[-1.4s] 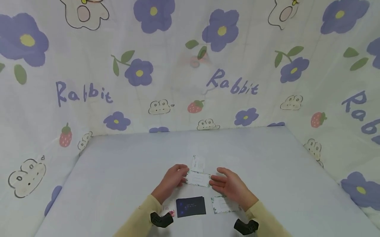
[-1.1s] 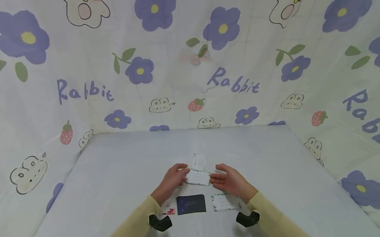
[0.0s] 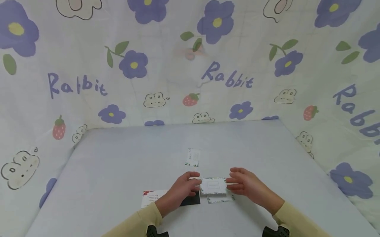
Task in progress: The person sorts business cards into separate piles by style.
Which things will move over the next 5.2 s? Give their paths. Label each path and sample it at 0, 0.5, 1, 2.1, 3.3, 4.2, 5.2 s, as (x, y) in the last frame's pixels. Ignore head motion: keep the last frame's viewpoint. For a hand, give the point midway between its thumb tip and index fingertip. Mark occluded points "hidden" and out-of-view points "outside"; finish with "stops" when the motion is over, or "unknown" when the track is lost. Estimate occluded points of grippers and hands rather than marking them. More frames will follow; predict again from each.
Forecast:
white business card with green leafy border: (214, 186) (219, 195) stops
left hand: (202, 172) (207, 181) (208, 181) (142, 154) (149, 155) (187, 157) (187, 150)
right hand: (230, 167) (231, 174) (232, 175) (225, 154) (219, 152) (195, 136) (208, 149)

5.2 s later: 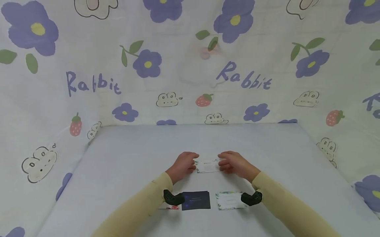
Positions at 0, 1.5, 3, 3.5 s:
white business card with leaf sprigs at the corners: (207, 165) (206, 166) (223, 189) (233, 199)
left hand: (198, 151) (198, 152) (211, 176) (220, 181)
right hand: (220, 152) (219, 154) (236, 172) (246, 182)

